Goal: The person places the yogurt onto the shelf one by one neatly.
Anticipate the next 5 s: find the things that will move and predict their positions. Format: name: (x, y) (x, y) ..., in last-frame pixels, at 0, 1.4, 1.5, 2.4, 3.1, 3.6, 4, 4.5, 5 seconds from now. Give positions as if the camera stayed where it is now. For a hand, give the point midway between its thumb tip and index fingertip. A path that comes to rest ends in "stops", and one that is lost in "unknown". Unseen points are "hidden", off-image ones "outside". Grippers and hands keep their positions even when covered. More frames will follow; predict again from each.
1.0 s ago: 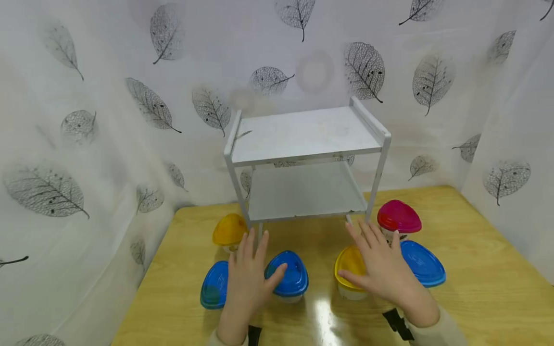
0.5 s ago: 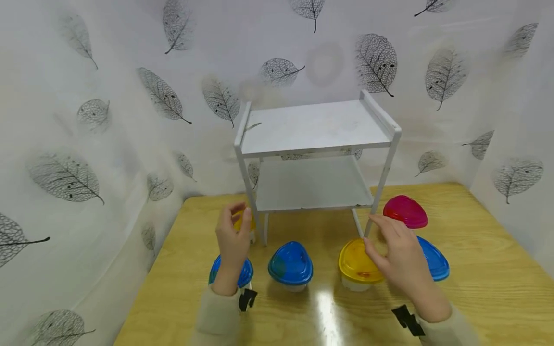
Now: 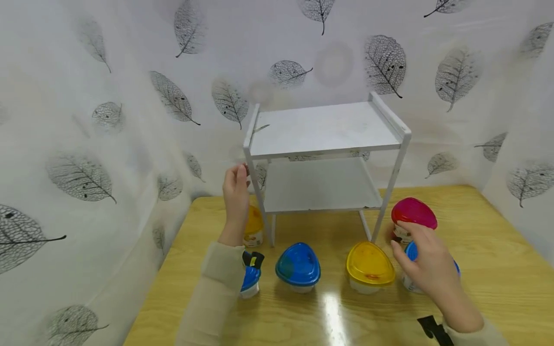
yogurt cup with blue lid: (415, 261) (426, 256) (427, 256) (426, 254) (425, 248) (425, 249) stops
left hand: (244, 166) (254, 171) stops
right hand: (395, 232) (426, 254) (426, 253) (438, 247) (435, 253) (435, 255) (432, 253) (437, 254) (437, 254)

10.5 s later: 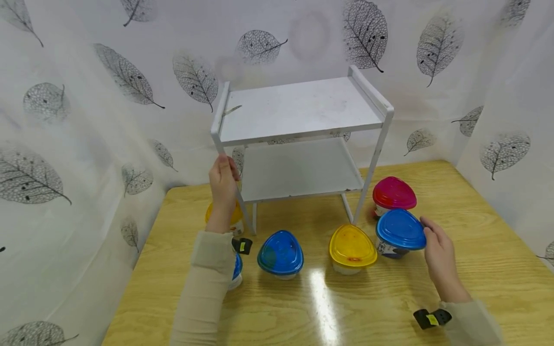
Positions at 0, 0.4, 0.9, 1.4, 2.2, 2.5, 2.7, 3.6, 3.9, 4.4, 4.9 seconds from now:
yogurt cup with blue lid: (399, 234) (399, 233) (398, 233) (399, 232) (399, 233) (398, 233) (398, 233) (400, 219) (401, 210) (404, 195) (396, 166)
right hand: (427, 221) (427, 228) (424, 225) (419, 233) (402, 236) (398, 235) (398, 234) (397, 218) (396, 212) (399, 196) (389, 164)

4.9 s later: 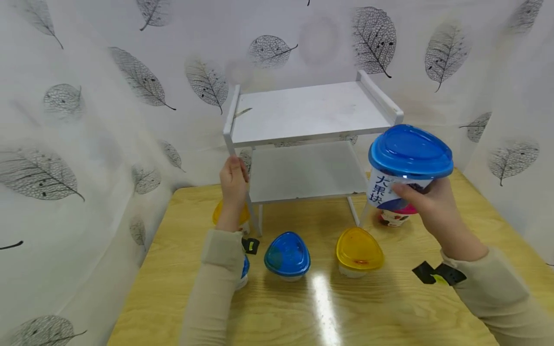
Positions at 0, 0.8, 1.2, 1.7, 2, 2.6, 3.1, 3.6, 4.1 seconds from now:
yogurt cup with blue lid: (407, 168) (339, 83) (300, 86) (270, 85) (258, 90) (245, 96) stops
right hand: (400, 166) (334, 80) (298, 78) (270, 78) (258, 84) (244, 88) (244, 90) (245, 90) (253, 91)

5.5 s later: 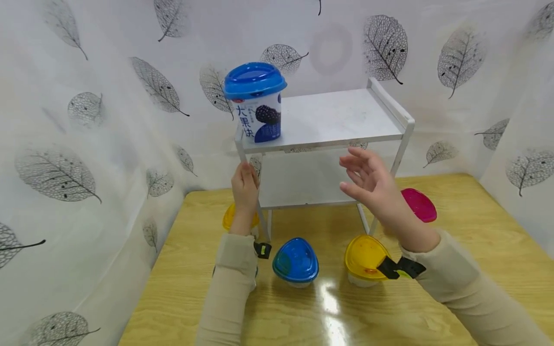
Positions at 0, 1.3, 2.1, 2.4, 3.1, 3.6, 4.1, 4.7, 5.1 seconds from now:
yogurt cup with yellow lid: (366, 260) (364, 259) (368, 258) (369, 258) (375, 256) (375, 254) (374, 254) (379, 253) (378, 253)
right hand: (344, 168) (357, 256) (368, 243) (371, 251) (373, 249) (374, 242) (372, 248) (374, 246) (376, 241)

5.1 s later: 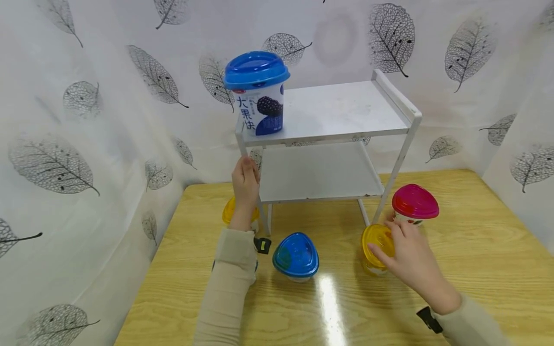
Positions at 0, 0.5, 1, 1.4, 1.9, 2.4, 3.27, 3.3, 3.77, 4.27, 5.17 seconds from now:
right hand: (378, 237) (375, 241) (379, 244) (384, 240) (377, 248) (379, 247) (401, 255) (400, 255) (391, 259) (383, 262) (382, 253)

